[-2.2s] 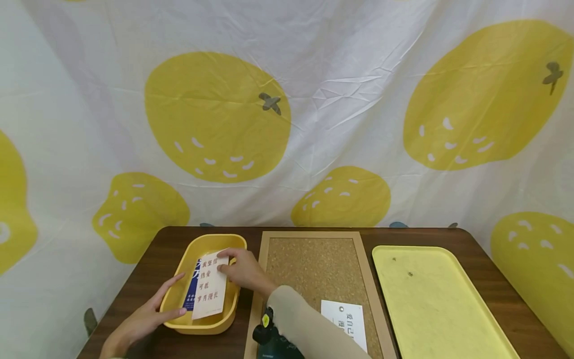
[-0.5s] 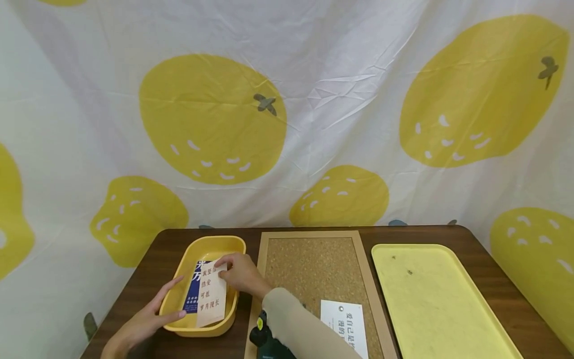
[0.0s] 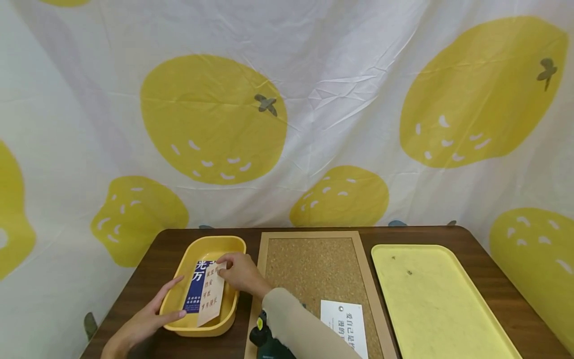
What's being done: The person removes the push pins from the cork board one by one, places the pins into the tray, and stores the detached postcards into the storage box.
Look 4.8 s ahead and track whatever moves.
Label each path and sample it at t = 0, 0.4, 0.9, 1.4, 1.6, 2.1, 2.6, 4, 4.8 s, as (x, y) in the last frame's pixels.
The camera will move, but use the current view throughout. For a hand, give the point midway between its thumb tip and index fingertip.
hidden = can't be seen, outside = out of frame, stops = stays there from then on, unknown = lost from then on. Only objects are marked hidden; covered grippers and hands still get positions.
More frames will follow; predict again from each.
right hand: (225, 263) (224, 263) (226, 264) (227, 263) (227, 263) (226, 264) (225, 263) (248, 257) (264, 262)

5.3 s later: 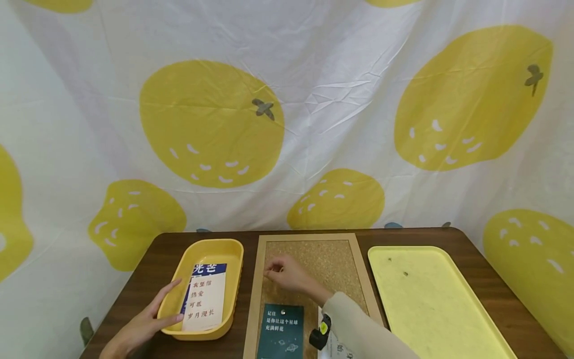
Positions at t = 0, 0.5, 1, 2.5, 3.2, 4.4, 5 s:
left hand: (193, 289) (192, 289) (192, 289) (193, 289) (193, 287) (186, 279) (195, 275)
right hand: (270, 269) (279, 278) (282, 294) (285, 309) stops

